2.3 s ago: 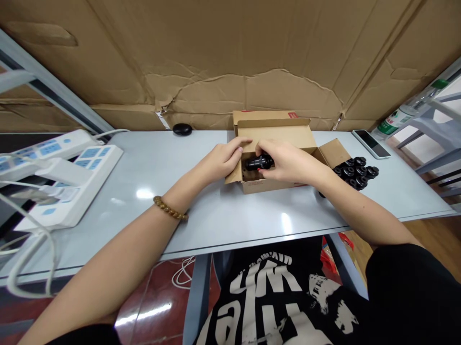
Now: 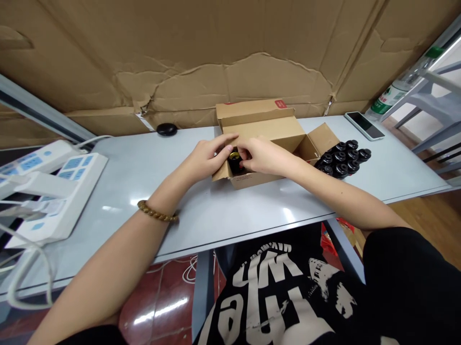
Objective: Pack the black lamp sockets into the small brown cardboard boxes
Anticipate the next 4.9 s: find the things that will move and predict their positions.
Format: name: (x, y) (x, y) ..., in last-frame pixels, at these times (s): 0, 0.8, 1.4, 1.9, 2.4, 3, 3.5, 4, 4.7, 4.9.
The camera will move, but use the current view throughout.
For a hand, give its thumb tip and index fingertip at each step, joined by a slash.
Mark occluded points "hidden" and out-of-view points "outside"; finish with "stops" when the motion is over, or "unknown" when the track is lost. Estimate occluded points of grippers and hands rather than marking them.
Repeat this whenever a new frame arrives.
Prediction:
black lamp socket: hidden hidden hidden hidden hidden (303, 108) (286, 127) (276, 133) (274, 142) (274, 141)
right hand: (246, 163)/(248, 159) (247, 167)/(259, 172) (349, 127)/(336, 131) (327, 141)/(328, 142) (323, 130)/(318, 129) (306, 112)/(296, 97) (290, 104)/(281, 126) (270, 142)/(262, 132) (264, 156)/(259, 139) (263, 157)/(257, 138)

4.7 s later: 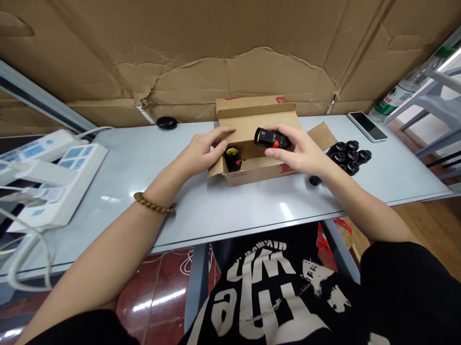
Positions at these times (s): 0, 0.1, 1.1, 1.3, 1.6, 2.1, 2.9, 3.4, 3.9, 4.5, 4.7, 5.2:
black lamp socket: (272, 139) (271, 138) (272, 142) (271, 144) (269, 141) (269, 144) (269, 147) (270, 147) (272, 143) (266, 146) (256, 153) (236, 163)
right hand: (260, 153)/(257, 135) (259, 153)/(255, 134) (260, 151)/(258, 142) (262, 154)/(257, 143) (258, 148)/(254, 137) (260, 153)/(253, 141) (261, 155)/(252, 141) (260, 156)/(252, 146) (263, 152)/(258, 139) (259, 155)/(254, 137) (256, 159)/(254, 140) (242, 165)/(245, 158)

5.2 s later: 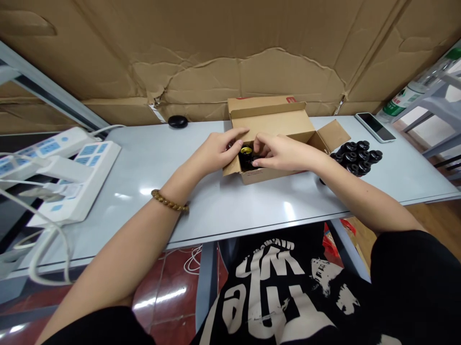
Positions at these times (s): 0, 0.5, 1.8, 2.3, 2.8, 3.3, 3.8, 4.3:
black lamp socket: hidden hidden (370, 76) (263, 136) (268, 144) (266, 143) (269, 153) (267, 146)
right hand: (254, 164)/(258, 157) (281, 140)/(276, 148) (365, 96)/(357, 70) (256, 148)/(257, 141) (261, 156)/(263, 143) (258, 156)/(258, 147) (261, 163)/(262, 158) (259, 158)/(254, 146)

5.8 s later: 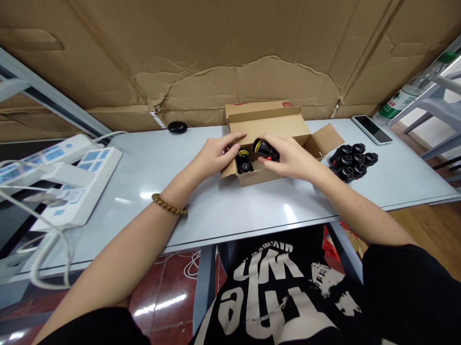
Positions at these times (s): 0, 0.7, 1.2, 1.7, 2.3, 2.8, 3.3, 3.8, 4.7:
black lamp socket: (266, 149) (265, 149) (264, 147) (264, 150) (265, 147) (270, 147) (259, 156) (255, 155) (256, 157)
left hand: (239, 146)/(246, 136) (239, 146)/(246, 136) (239, 146)/(246, 136) (239, 146)/(246, 136) (239, 146)/(245, 136) (239, 147)/(246, 136) (239, 146)/(246, 136) (238, 147)/(245, 136) (244, 154)/(245, 133)
right hand: (259, 159)/(257, 151) (258, 160)/(258, 152) (256, 159)/(257, 149) (257, 161)/(261, 154) (255, 158)/(257, 151) (265, 157)/(263, 141) (260, 162)/(252, 158) (259, 162)/(263, 154) (259, 159)/(265, 162)

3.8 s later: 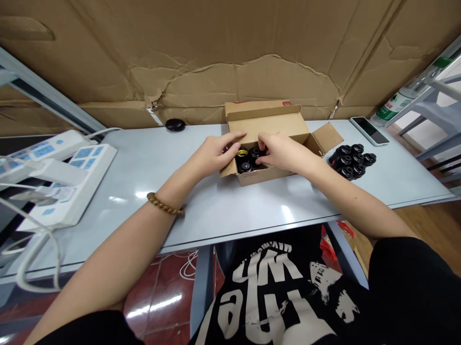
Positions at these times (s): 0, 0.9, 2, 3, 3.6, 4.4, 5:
left hand: (238, 145)/(245, 135) (244, 153)/(245, 132) (238, 148)/(244, 131) (239, 147)/(243, 132) (236, 144)/(242, 134) stops

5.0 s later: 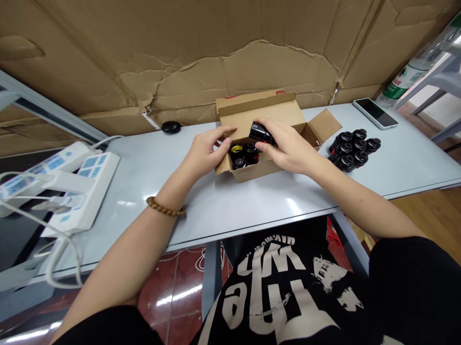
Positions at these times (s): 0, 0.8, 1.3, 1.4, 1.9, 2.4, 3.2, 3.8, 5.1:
right hand: (257, 145)/(249, 126) (258, 139)/(254, 121) (262, 146)/(255, 133) (263, 146)/(256, 137) (258, 140)/(254, 127) (258, 140)/(255, 124) (260, 144)/(255, 127) (256, 147)/(250, 123) (261, 152)/(260, 139)

